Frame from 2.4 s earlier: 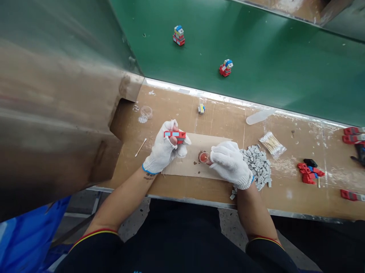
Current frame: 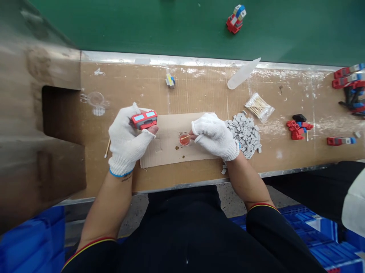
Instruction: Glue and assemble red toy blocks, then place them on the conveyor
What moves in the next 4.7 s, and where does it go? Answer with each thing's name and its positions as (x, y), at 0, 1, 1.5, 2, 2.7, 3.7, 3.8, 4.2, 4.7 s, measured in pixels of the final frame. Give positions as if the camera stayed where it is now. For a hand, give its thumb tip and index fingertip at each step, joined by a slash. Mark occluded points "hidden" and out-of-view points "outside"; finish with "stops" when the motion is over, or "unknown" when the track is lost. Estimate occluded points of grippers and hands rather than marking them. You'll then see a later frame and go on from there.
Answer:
red toy block with blue windows: (144, 120) (174, 145) (176, 146) (176, 146) (177, 147) (171, 144) (165, 141) (145, 129) (145, 123)
wooden cotton swab: (188, 136) (191, 150) (188, 151) (188, 151) (188, 153) (199, 143) (190, 139) stops
left hand: (155, 127)/(146, 115) (182, 147)/(177, 142) (184, 149)/(181, 142) unknown
right hand: (191, 134)/(194, 141) (191, 150)/(196, 154) (186, 150)/(194, 154) (186, 153)/(194, 154) (187, 154)/(198, 156) (199, 141)/(206, 148) (194, 139)/(198, 146) (257, 108)/(254, 111) (247, 111)/(242, 113)

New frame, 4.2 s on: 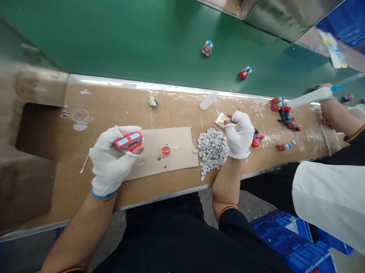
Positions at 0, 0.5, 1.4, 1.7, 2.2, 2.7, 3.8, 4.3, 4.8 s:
red toy block with blue windows: (129, 142) (129, 137) (142, 145) (160, 174) (160, 184) (161, 183) (162, 194) (162, 197) (160, 202)
small gray plastic piece: hidden hidden (225, 138) (181, 185) (169, 193) hidden (165, 201) (166, 204) (164, 208)
left hand: (146, 145)/(135, 139) (143, 139)/(131, 131) (152, 159)/(147, 139) (165, 187)/(164, 164) (163, 197)/(161, 173) (166, 191)/(163, 178) (170, 210)/(170, 185) (170, 211)/(170, 191) (170, 216)/(169, 198)
right hand: (221, 124)/(220, 126) (218, 126)/(214, 127) (220, 135)/(218, 133) (180, 188)/(186, 183) (166, 195)/(173, 190) (158, 188)/(169, 189) (159, 204)/(171, 198) (158, 209)/(170, 208) (155, 211)/(169, 211)

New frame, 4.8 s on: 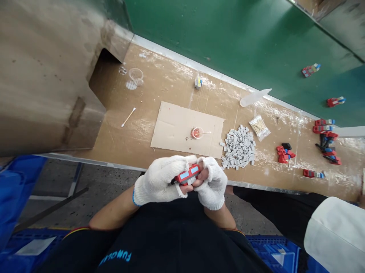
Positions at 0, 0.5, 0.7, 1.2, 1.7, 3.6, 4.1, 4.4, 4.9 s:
red toy block with blue windows: (188, 174) (182, 166) (184, 170) (179, 178) (182, 174) (189, 179) (210, 191) (210, 189) (209, 187)
left hand: (194, 190)/(197, 174) (194, 179)/(188, 161) (191, 182)/(185, 160) (185, 180)/(183, 181) (187, 192)/(185, 166) (187, 190)/(181, 180) (198, 189)/(199, 195) unknown
right hand: (187, 179)/(194, 186) (182, 174)/(185, 171) (182, 172)/(187, 172) (179, 177)/(185, 177) (176, 175)/(187, 175) (172, 195)/(183, 175) (243, 212)/(213, 196) (229, 200)/(212, 194) (227, 188)/(214, 190)

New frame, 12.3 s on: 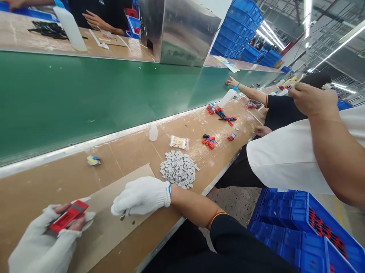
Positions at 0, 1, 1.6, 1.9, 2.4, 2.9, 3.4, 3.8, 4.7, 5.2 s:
red toy block with blue windows: (70, 216) (86, 210) (86, 212) (93, 215) (95, 217) (94, 212) (94, 213) (95, 210) (114, 216) (106, 226)
wooden cotton swab: hidden (131, 198) (129, 200) (130, 195) (131, 196) (127, 204) (126, 205) (129, 202) (115, 213) (116, 213)
left hand: (85, 213)/(76, 199) (97, 213)/(91, 200) (98, 215)/(92, 200) (104, 221)/(90, 207) (105, 221)/(96, 210) (104, 213)/(96, 206) (104, 215)/(97, 207) (103, 216)/(97, 207) (122, 222)/(114, 215) (122, 223)/(109, 222)
right hand: (121, 207)/(120, 215) (131, 195)/(140, 197) (131, 194)/(142, 195) (130, 189)/(141, 192) (130, 193)/(142, 194) (128, 200)/(136, 206) (127, 205)/(137, 208) (128, 200)/(143, 198) (109, 216)/(125, 213) (111, 218)/(129, 212)

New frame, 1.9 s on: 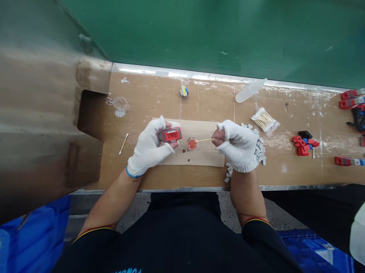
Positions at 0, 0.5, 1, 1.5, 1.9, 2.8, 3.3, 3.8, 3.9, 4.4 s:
red toy block with blue windows: (171, 135) (173, 137) (171, 133) (170, 134) (172, 132) (183, 146) (177, 149) (176, 153) stops
wooden cotton swab: (205, 140) (208, 141) (193, 144) (192, 145) (197, 144) (191, 145) stops
left hand: (176, 144)/(171, 127) (178, 145)/(175, 133) (177, 139)/(173, 129) (176, 140)/(173, 131) (175, 140)/(173, 130) (184, 154)/(185, 145) (186, 155)/(182, 148) (182, 153)/(182, 150) stops
right hand: (209, 135)/(214, 144) (210, 138)/(216, 147) (195, 142)/(199, 151) (194, 145)/(199, 153) (196, 142)/(208, 149) (188, 145)/(196, 151) (189, 147)/(199, 153) (185, 148)/(196, 155) (184, 150)/(196, 156) (186, 146)/(195, 154)

